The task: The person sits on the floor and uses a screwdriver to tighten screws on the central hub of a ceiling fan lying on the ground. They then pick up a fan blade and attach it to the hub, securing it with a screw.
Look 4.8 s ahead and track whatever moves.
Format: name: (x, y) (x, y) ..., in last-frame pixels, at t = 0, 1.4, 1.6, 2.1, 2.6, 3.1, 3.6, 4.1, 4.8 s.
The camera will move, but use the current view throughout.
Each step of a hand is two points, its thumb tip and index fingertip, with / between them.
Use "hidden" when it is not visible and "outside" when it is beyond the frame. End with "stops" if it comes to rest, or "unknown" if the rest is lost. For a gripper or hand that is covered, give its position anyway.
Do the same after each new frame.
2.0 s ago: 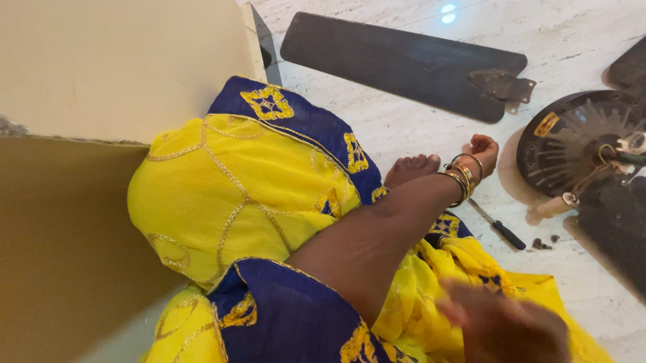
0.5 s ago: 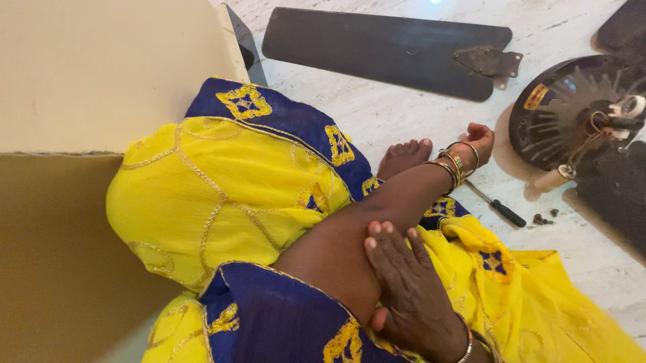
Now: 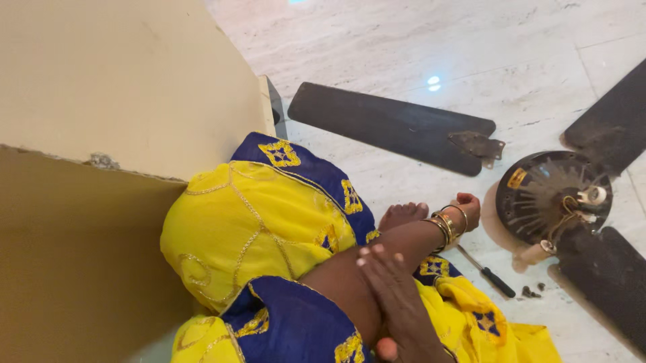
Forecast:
detached dark fan blade: (394, 128) (385, 135) (392, 138) (397, 135) (402, 132) (404, 125) (414, 148) (430, 164) (429, 201)
ceiling fan hub with two blades: (554, 199) (554, 199) (554, 199) (554, 199) (554, 199) (564, 198) (576, 192) (587, 195) (573, 206)
left hand: (432, 236)/(429, 218) (424, 152)/(430, 143) (410, 146)/(420, 124) (398, 159)/(418, 114) (421, 124)/(417, 120) (426, 111)/(422, 108) (434, 137)/(430, 135) (436, 150)/(430, 148) (435, 173)/(422, 166)
right hand: (383, 337)/(370, 264) (411, 246)/(413, 232) (401, 242)/(406, 228) (403, 237)/(407, 227) (472, 233)/(464, 234) (483, 226)/(477, 222) (494, 218)/(488, 211) (492, 220)/(493, 212) (509, 230)/(503, 224)

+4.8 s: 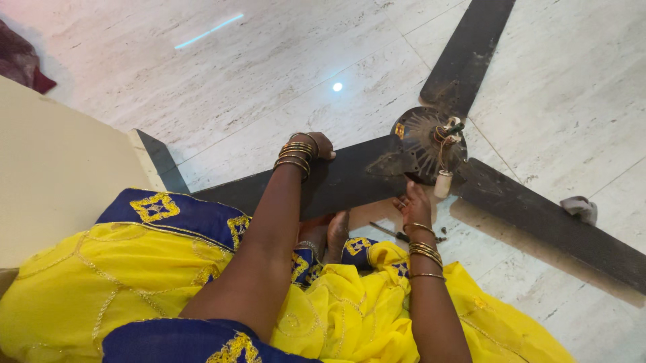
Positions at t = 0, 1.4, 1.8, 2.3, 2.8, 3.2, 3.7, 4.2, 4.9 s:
detached dark fan blade: (308, 186) (318, 180) (324, 185) (329, 185) (331, 183) stops
ceiling fan hub with two blades: (430, 146) (443, 137) (441, 137) (436, 134) stops
small metal screw: (444, 230) (444, 230) (444, 230) (444, 230) (444, 230) (444, 230) (441, 228) (441, 215) (440, 193)
right hand: (412, 183)/(409, 180) (440, 166)/(452, 163) (437, 176)/(448, 175) (423, 185)/(428, 182) (427, 192)/(428, 193) (450, 228)/(454, 232) (439, 231)/(445, 230) (441, 220)/(448, 221) (437, 194)/(439, 191)

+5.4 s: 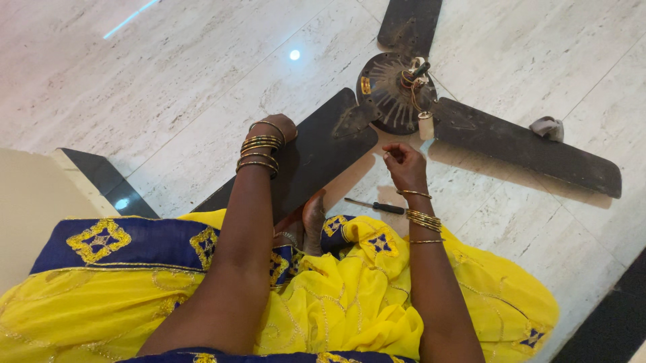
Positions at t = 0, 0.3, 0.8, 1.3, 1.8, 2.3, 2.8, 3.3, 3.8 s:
small metal screw: (385, 152) (378, 153) (379, 153) (381, 151) (387, 146) (386, 146) (385, 146) (389, 126) (388, 114)
right hand: (385, 155)/(385, 150) (379, 157)/(380, 151) (380, 155)/(381, 150) (381, 153)/(382, 147) (386, 148)/(387, 142) (385, 149)/(387, 144) (386, 148)/(387, 143) (389, 130)/(392, 124) (390, 117)/(390, 109)

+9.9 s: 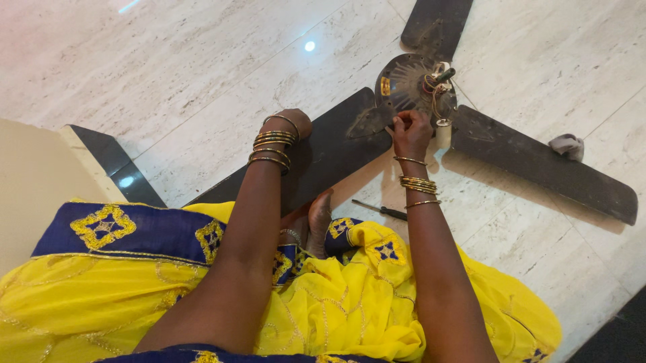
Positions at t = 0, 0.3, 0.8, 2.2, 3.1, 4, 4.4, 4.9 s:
ceiling fan hub with two blades: (416, 95) (415, 97) (415, 99) (417, 99) (422, 105) (423, 107) (421, 109) (418, 117)
small metal screw: (395, 117) (393, 120) (390, 132) (386, 139) hidden (399, 144) (404, 144) hidden
left hand: (300, 127)/(298, 131) (300, 127)/(297, 131) (297, 131)/(294, 134) (302, 135)/(297, 135) (307, 139)/(307, 133) (314, 140)/(315, 134) stops
right hand: (396, 117)/(400, 117) (394, 121)/(398, 121) (389, 135)/(394, 128) (387, 142)/(391, 147) (400, 148)/(401, 152) (399, 145)/(405, 139) (404, 146)/(407, 146) (408, 152)/(412, 146)

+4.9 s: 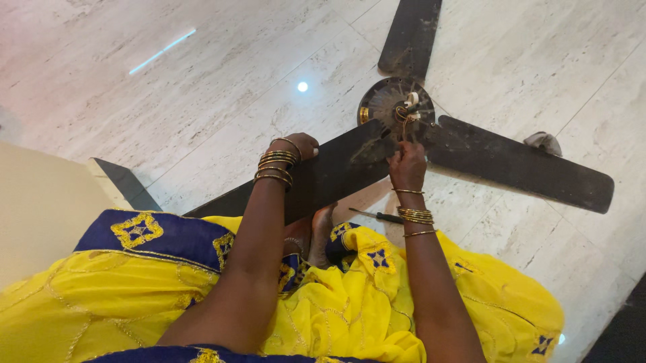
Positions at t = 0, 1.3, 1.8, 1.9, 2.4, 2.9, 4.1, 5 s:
detached dark fan blade: (305, 182) (299, 178) (304, 177) (304, 177) (328, 138) (419, 81) (365, 108) (337, 121)
ceiling fan hub with two blades: (397, 114) (405, 113) (413, 106) (413, 106) (418, 125) stops
black-handled screwdriver: (378, 215) (378, 215) (378, 215) (378, 215) (378, 215) (378, 215) (440, 210) (443, 214)
left hand: (315, 153)/(316, 148) (303, 148)/(303, 151) (311, 151)/(312, 150) (312, 151)/(313, 150) (329, 116)/(326, 114) (365, 68)/(369, 70) (328, 59)/(331, 63) (321, 89)/(322, 90)
right hand: (398, 151)/(401, 145) (391, 146)/(383, 157) (408, 143)/(401, 155) (409, 143)/(403, 155) (393, 147)/(375, 153) (434, 141)/(430, 142) (425, 217)/(441, 218) (391, 170)/(393, 177)

